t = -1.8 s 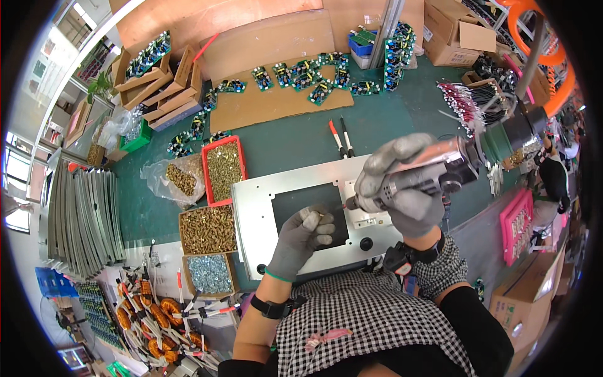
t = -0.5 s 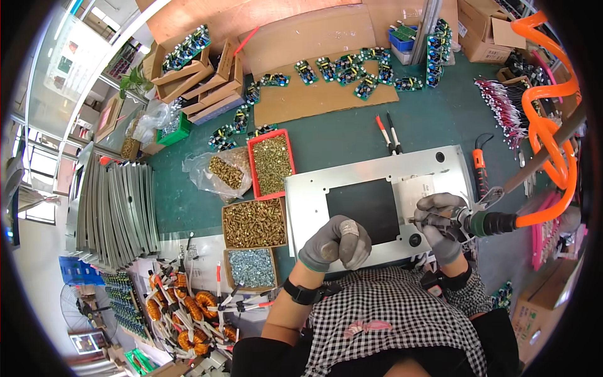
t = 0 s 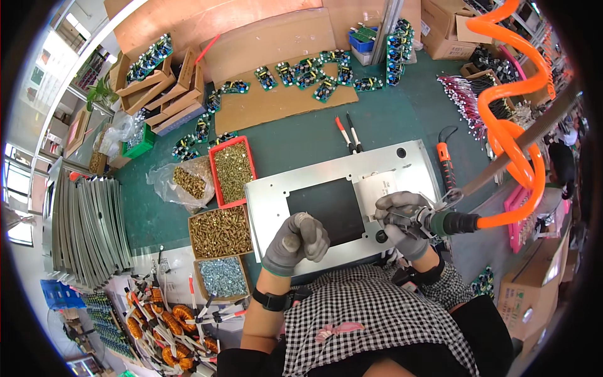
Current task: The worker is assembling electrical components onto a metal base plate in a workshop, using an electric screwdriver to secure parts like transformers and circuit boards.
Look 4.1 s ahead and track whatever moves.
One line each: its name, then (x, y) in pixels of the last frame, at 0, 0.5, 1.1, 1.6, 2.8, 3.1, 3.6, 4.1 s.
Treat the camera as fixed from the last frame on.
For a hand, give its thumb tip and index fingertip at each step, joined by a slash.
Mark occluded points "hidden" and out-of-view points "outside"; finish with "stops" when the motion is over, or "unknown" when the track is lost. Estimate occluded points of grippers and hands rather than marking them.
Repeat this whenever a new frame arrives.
pneumatic screwdriver with black and green end: (421, 220) (456, 197) (446, 122) (440, 110) (341, 131) stops
left hand: (284, 242)/(307, 246) (286, 224)/(292, 236) (187, 187)/(196, 184) (186, 177)/(206, 165) (437, 239)/(428, 226) (443, 191)/(433, 176) (394, 181)/(387, 151) (396, 184)/(385, 155)
right hand: (385, 228)/(392, 206) (431, 221)/(433, 173) (423, 132)/(424, 103) (417, 116)/(421, 93) (417, 209)/(418, 206) (426, 177)/(418, 161) (411, 94)/(406, 84) (399, 73)/(400, 76)

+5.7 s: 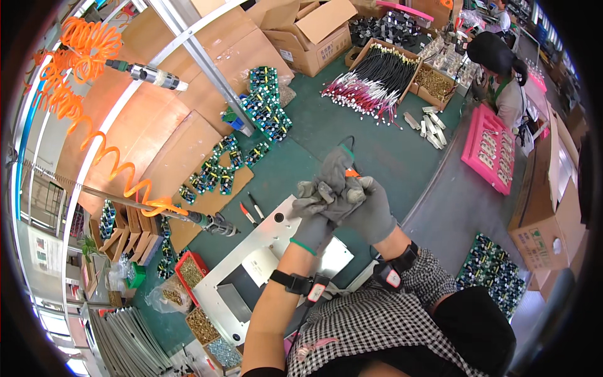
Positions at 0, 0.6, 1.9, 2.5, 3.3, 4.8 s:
gray work glove with taped fingertips: (325, 196) (334, 184) (313, 173) (326, 176) (326, 186) (334, 192)
gray work glove with green cuff: (336, 167) (343, 156) (335, 186) (338, 191) (318, 179) (323, 184)
left hand: (341, 196)/(338, 191) (297, 168)/(313, 167) (273, 174)/(282, 173) (303, 180)/(302, 176) (282, 176)/(292, 176) (300, 195)/(305, 187)
right hand: (360, 184)/(351, 186) (363, 160)/(363, 166) (368, 166)/(353, 162) (368, 173)/(347, 168) (360, 173)/(340, 169) (370, 174)/(362, 173)

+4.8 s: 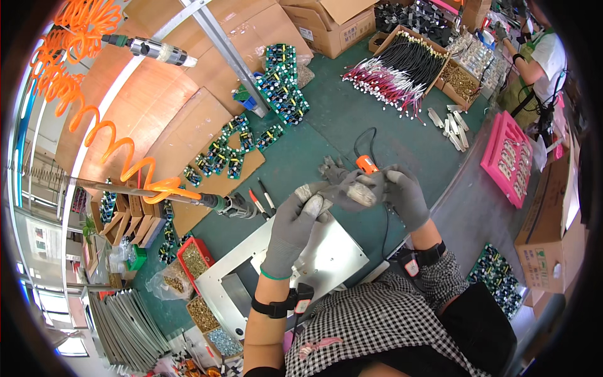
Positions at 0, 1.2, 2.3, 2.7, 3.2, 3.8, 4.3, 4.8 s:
gray work glove with taped fingertips: (352, 192) (370, 249) (370, 258) (370, 261) (361, 248) (363, 256) (359, 254) (358, 249)
left hand: (317, 198)/(322, 186) (362, 251)/(358, 241) (359, 257)/(367, 246) (359, 255)/(365, 246) (351, 252)/(353, 244) (355, 251)/(351, 240) (352, 249)/(350, 238) (337, 236)/(336, 222)
right hand: (391, 174)/(381, 172) (378, 240)/(360, 226) (371, 244)/(353, 230) (366, 250)/(349, 235) (373, 250)/(374, 231) (377, 250)/(372, 239) (376, 253)/(375, 246) (369, 231)/(362, 212)

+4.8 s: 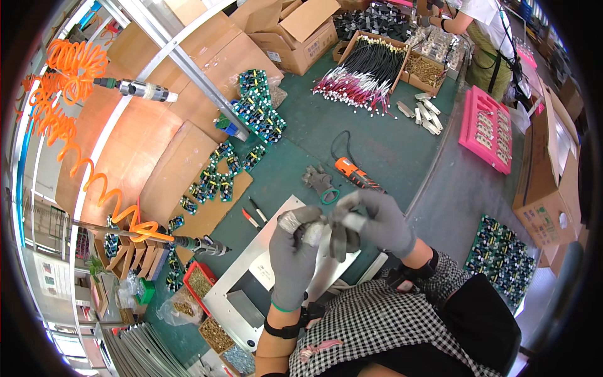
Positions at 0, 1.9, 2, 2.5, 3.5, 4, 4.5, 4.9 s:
gray work glove with taped fingertips: (341, 236) (334, 229) (337, 231) (370, 251) (366, 285) (375, 275) (374, 268) (388, 258)
left hand: (317, 226)/(315, 213) (327, 238)/(324, 224) (326, 238)/(324, 223) (326, 234)/(332, 231) (342, 268)/(342, 259) (350, 259)/(349, 248) (343, 247)/(350, 244) (310, 244)/(311, 235)
right hand: (348, 219)/(340, 202) (358, 231)/(345, 225) (361, 232)/(347, 224) (392, 244)/(381, 231) (364, 260)/(355, 266) (366, 256)/(358, 260) (373, 248)/(358, 248) (396, 240)/(379, 238)

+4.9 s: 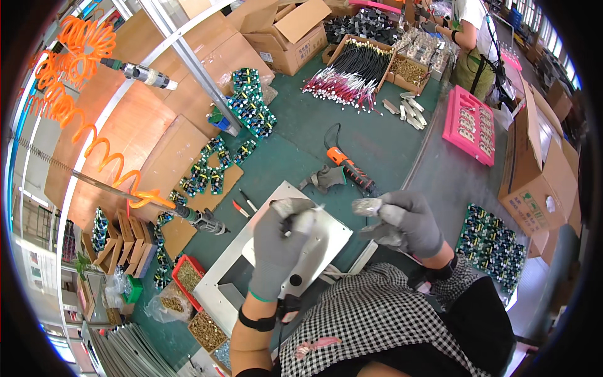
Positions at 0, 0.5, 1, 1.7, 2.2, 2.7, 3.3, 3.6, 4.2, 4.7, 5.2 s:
gray work glove with taped fingertips: (382, 226) (348, 221) (360, 215) (349, 207) (368, 212) (356, 207) (390, 244) (386, 225) (365, 215) (372, 232) (375, 234)
left hand: (306, 214)/(306, 208) (339, 211)/(334, 201) (342, 192)/(341, 186) (342, 201)/(334, 195) (341, 199)/(340, 190) (342, 199)/(339, 192) (268, 160)/(265, 160) (335, 179)/(333, 170) (353, 197)/(348, 189) (283, 151)/(280, 157) (346, 200)/(353, 188)
right hand: (388, 207)/(371, 209) (354, 212)/(343, 205) (373, 187)/(358, 187) (360, 201)/(350, 196) (377, 192)/(364, 196) (358, 194)/(351, 202) (390, 235)/(381, 230) (394, 196)/(375, 198) (367, 195)/(358, 204) (366, 211)/(362, 222) (376, 194)/(357, 202)

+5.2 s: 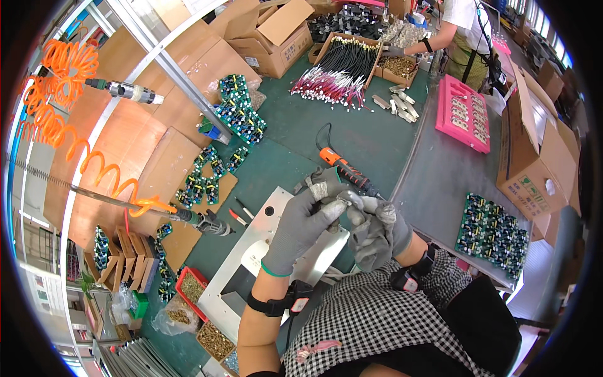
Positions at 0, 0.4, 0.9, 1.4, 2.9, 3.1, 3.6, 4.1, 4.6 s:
gray work glove with taped fingertips: (370, 236) (358, 230) (358, 230) (354, 231) (360, 230) (355, 224) (367, 226) (357, 233) (380, 229)
left hand: (338, 205)/(345, 191) (329, 197)/(333, 192) (337, 214)/(339, 197) (335, 211)/(338, 205) (343, 218)/(340, 207) (341, 210)/(337, 200) (347, 217)/(342, 204) (346, 218)/(342, 212) (358, 210)/(357, 209)
right hand: (369, 194)/(350, 204) (356, 211)/(345, 213) (358, 210)/(345, 214) (358, 215)/(347, 213) (362, 212)/(353, 213) (358, 215)/(352, 214) (370, 207)/(358, 211) (363, 219)/(356, 215) (386, 217)/(376, 214)

